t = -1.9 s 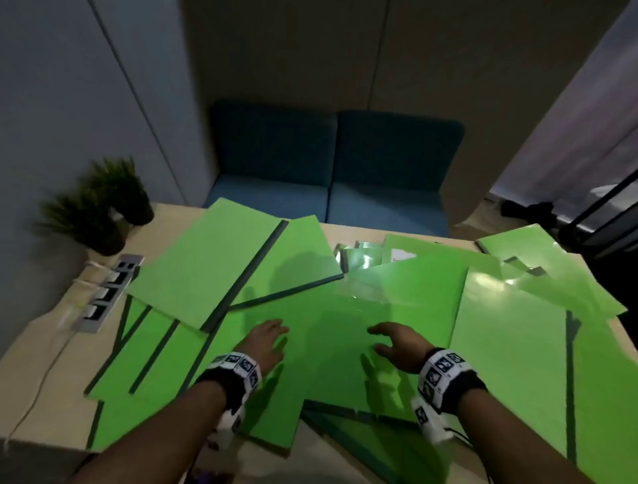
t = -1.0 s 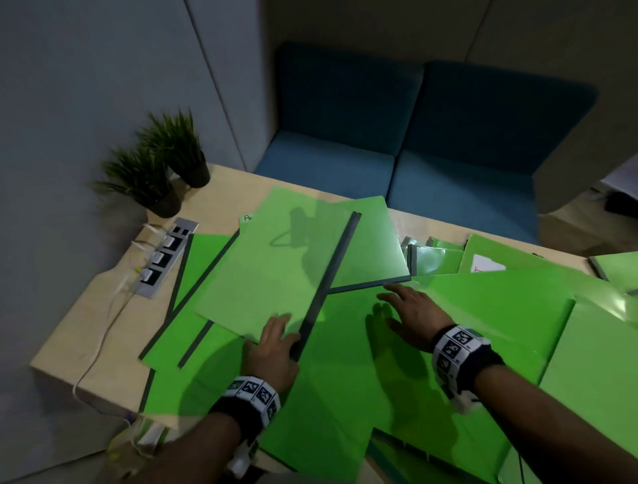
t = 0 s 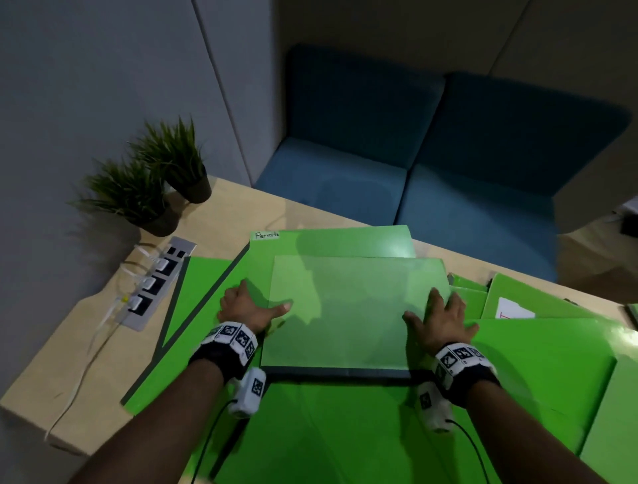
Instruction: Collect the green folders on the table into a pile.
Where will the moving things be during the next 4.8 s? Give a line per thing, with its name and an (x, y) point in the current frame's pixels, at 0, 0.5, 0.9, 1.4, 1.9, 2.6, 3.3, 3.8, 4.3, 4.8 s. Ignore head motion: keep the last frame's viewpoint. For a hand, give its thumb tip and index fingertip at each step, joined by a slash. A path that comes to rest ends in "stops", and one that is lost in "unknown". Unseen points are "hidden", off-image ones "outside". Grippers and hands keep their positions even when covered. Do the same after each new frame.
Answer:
stack of green folders: (349, 314) (349, 326) (387, 326) (411, 333) (487, 403) (407, 418) (380, 412) (360, 380) (377, 401) (402, 404)
green folder labeled Permits: (334, 244) (349, 247) (444, 266) (455, 191) hidden hidden hidden hidden hidden hidden
bright green folder with gray spine: (299, 429) (299, 429) (299, 429) (299, 429) (313, 404) (275, 382) (253, 388) (235, 332) (317, 287) hidden
bright green folder with gray spine: (189, 349) (189, 349) (189, 349) (189, 349) (189, 349) (189, 349) (189, 349) (189, 349) (189, 349) (246, 358)
left hand: (291, 306)/(243, 283) (283, 322)/(256, 296) (285, 315)/(274, 288) (305, 287)/(304, 254) (303, 383)/(276, 345) (243, 371)/(210, 340) (235, 378)/(225, 342) (203, 321)/(211, 289) (296, 372)/(303, 355) (217, 339)/(200, 311)
right hand: (406, 311)/(434, 288) (421, 301)/(440, 289) (474, 334)/(474, 353) (483, 345)/(513, 299) (561, 394)/(567, 380) (471, 391)/(474, 390) (445, 386)/(446, 377) (426, 365)/(419, 368) (449, 356)/(464, 344) (448, 388)/(471, 376)

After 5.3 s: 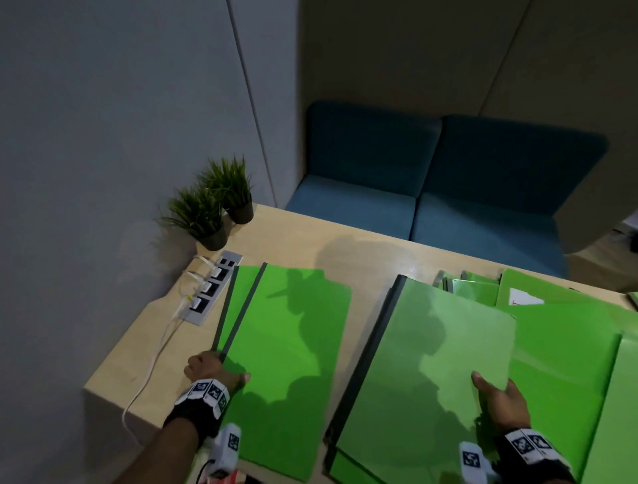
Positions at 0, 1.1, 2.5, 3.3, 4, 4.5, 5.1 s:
stack of green folders: (429, 379) (436, 359) outside (537, 384) (489, 370) (487, 370) (482, 373)
bright green folder with gray spine: (284, 364) (387, 320) hidden hidden hidden hidden hidden
pale green folder with dark spine: (618, 419) (618, 419) (618, 480) (428, 407) (371, 339) (359, 332) (355, 324)
bright green folder with gray spine: hidden hidden (447, 389) (358, 316) (353, 276) (361, 272) hidden
left hand: (248, 375)/(217, 361) (353, 345)/(353, 340) (534, 481)/(527, 442) (395, 408)/(357, 345) (317, 348)/(297, 320) (294, 324)/(292, 310) (352, 340)/(340, 354)
right hand: (472, 374)/(483, 376) (496, 336)/(504, 340) outside (608, 364)/(603, 355) (544, 348)/(544, 347) (540, 346)/(544, 347) (536, 345)/(539, 344)

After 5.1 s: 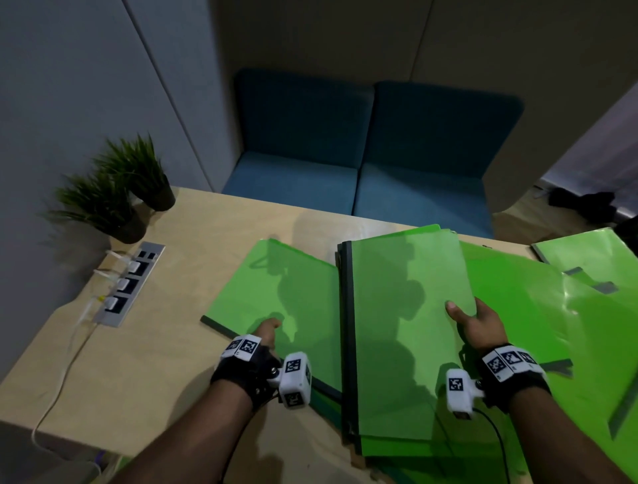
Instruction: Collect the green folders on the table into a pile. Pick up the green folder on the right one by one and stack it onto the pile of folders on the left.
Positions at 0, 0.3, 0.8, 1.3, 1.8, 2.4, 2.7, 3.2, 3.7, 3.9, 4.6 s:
stack of green folders: (404, 334) (402, 334) (404, 329) (360, 346) (321, 340) (225, 349) (224, 361) (229, 363) (239, 359) (224, 363) (260, 366)
pale green folder with dark spine: (279, 304) (283, 293) (290, 271) (297, 274) hidden hidden hidden hidden hidden hidden hidden
dark green folder with teal spine: hidden hidden hidden outside outside (395, 389) (407, 366) (393, 388) (359, 308) (294, 346) (264, 356)
bright green folder with gray spine: (508, 299) (508, 299) (508, 299) (508, 299) (508, 299) (508, 299) (508, 299) (508, 299) (508, 299) (508, 299) (437, 350)
right hand: (447, 303)/(452, 300) (444, 309)/(451, 307) (454, 306)/(457, 297) (416, 317)/(418, 308) (375, 305)/(392, 283) (410, 358)/(427, 321) (425, 332)/(444, 294) (413, 345)/(418, 308) (411, 279)/(414, 277) (342, 309)/(349, 301) (400, 343)/(418, 304)

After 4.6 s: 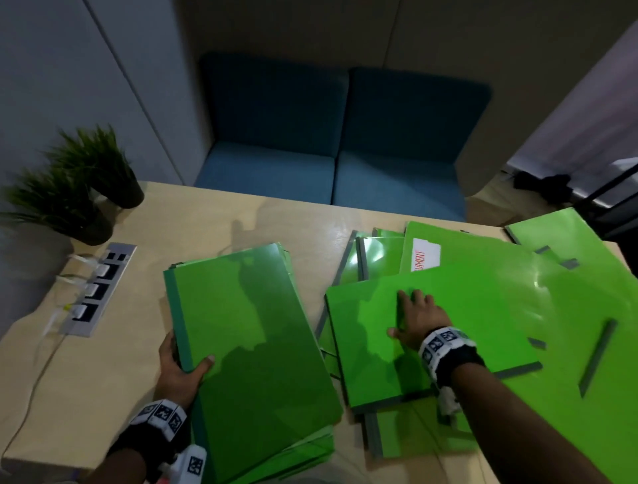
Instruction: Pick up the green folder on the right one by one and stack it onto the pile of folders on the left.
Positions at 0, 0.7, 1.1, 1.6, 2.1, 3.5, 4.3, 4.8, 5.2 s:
stack of green folders: (249, 364) (239, 368) (246, 374) (249, 363) (250, 363) (246, 364) (246, 369) (244, 371) (245, 322)
dark green folder with teal spine: (254, 354) (229, 333) (194, 282) (177, 309) hidden hidden hidden hidden hidden
bright green folder with gray spine: (429, 334) (354, 359) (265, 351) (259, 344) (255, 356) (256, 361) (257, 369) (251, 374) (254, 328)
green folder labeled DOCUMENT: (464, 250) (464, 250) (464, 250) (464, 250) (444, 301) (397, 364) (466, 370) (426, 337) (387, 273)
left hand: (212, 359)/(176, 331) (211, 366)/(177, 332) (210, 359)/(174, 331) (208, 360)/(192, 348) (211, 364)/(175, 349) (212, 366)/(175, 351) (215, 362)/(181, 354) (203, 357)/(192, 346) (216, 315)/(200, 297)
right hand: (388, 330)/(403, 290) (367, 324)/(385, 296) (308, 318)/(318, 285) (305, 340)/(314, 302) (374, 328)/(382, 301) (433, 356)/(458, 326) (495, 371)/(536, 366) (466, 322)/(475, 309) (424, 271)/(432, 269)

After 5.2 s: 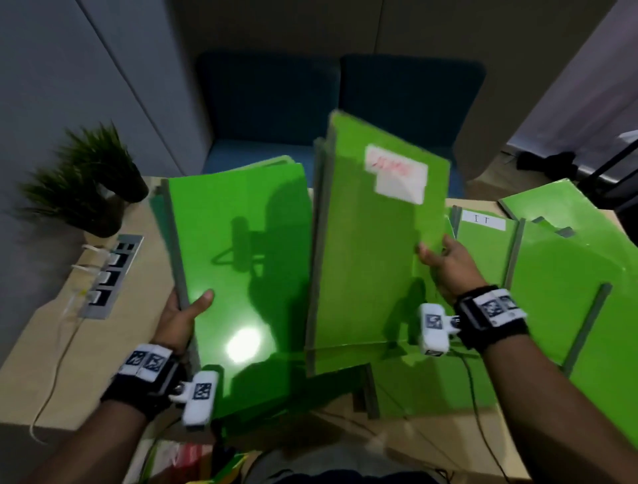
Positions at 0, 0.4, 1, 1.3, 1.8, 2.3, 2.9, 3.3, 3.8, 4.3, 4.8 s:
stack of green folders: (244, 294) (331, 331) (320, 322) (314, 312) (330, 308) (379, 315) (383, 319) (383, 324) (380, 322) (377, 322) (368, 343)
bright green folder with gray spine: (244, 284) (331, 212) (306, 214) (301, 214) (322, 208) (374, 215) hidden hidden hidden hidden hidden
green folder labeled DOCUMENT: (377, 245) (337, 319) (326, 309) (322, 297) (345, 297) (396, 306) (340, 262) hidden hidden hidden hidden
glossy green folder with gray spine: (425, 239) (425, 239) (425, 239) (428, 246) (443, 254) (635, 226) (430, 290) (438, 299) (439, 297) (427, 300) (397, 310)
green folder with gray spine: (553, 279) (553, 279) (553, 279) (553, 279) (553, 279) (553, 279) (553, 279) (553, 279) (495, 275) (496, 269) (435, 265)
pale green folder labeled IT: (485, 245) (485, 245) (485, 245) (485, 245) (485, 245) (485, 245) (485, 245) (527, 249) (595, 252) (594, 233) (533, 267)
left hand: (216, 287)/(202, 274) (278, 286)/(282, 307) (298, 300)/(289, 295) (288, 297)/(276, 289) (303, 294)/(290, 286) (351, 298)/(342, 287) (343, 284)/(332, 290) (360, 301)/(343, 303) (359, 298)/(336, 295) (348, 305)/(333, 304) (355, 300)/(331, 303)
right hand: (410, 238)/(421, 239) (373, 299)/(387, 288) (365, 280)/(382, 268) (396, 273)/(410, 258) (439, 283)/(464, 271) (635, 274)/outside (428, 319)/(451, 292) (476, 291)/(485, 274) (485, 303)/(501, 285) (566, 281)/(577, 286) (514, 279)/(516, 266)

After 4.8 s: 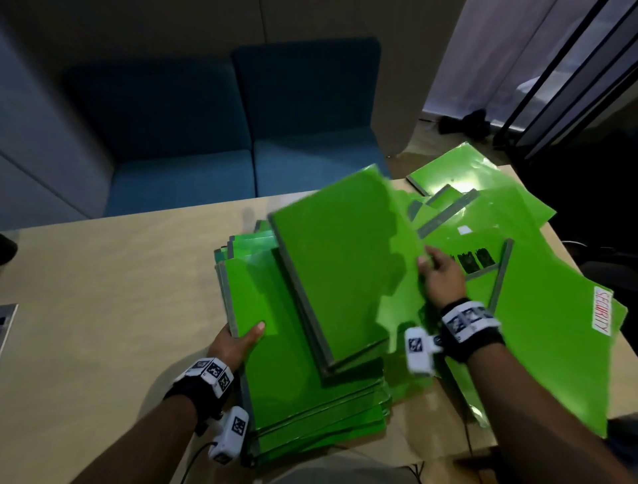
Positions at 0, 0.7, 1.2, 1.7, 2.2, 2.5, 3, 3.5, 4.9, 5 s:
stack of green folders: (294, 359) (270, 345) (240, 354) (238, 356) (291, 304) (355, 311) (362, 321) (359, 322) (363, 329) (360, 327)
green folder with gray spine: (339, 264) (264, 330) (233, 345) (233, 347) (293, 295) (360, 299) (368, 306) (366, 308) hidden hidden
pale green folder with gray spine: hidden (349, 263) (337, 274) (404, 241) (513, 279) (535, 309) (520, 322) (547, 296) (363, 320) (361, 322)
green folder labeled SECURITY: (553, 324) (553, 324) (553, 324) (553, 324) (553, 324) (575, 321) (612, 316) (527, 384) hidden hidden
left hand: (266, 320)/(252, 325) (236, 336)/(224, 333) (205, 351)/(194, 360) (202, 357)/(191, 367) (261, 303)/(254, 294) (328, 296)/(306, 299) (336, 302)/(303, 312) (334, 307)/(299, 312) (335, 304)/(303, 314) (326, 310)/(307, 318)
right hand: (420, 259)/(422, 244) (370, 295)/(384, 272) (372, 276)/(398, 268) (455, 243)/(473, 226) (577, 303)/(578, 306) (584, 311)/(601, 335) (549, 337)/(575, 361) (618, 311)/(636, 297) (457, 297)/(479, 278) (451, 308)/(459, 284)

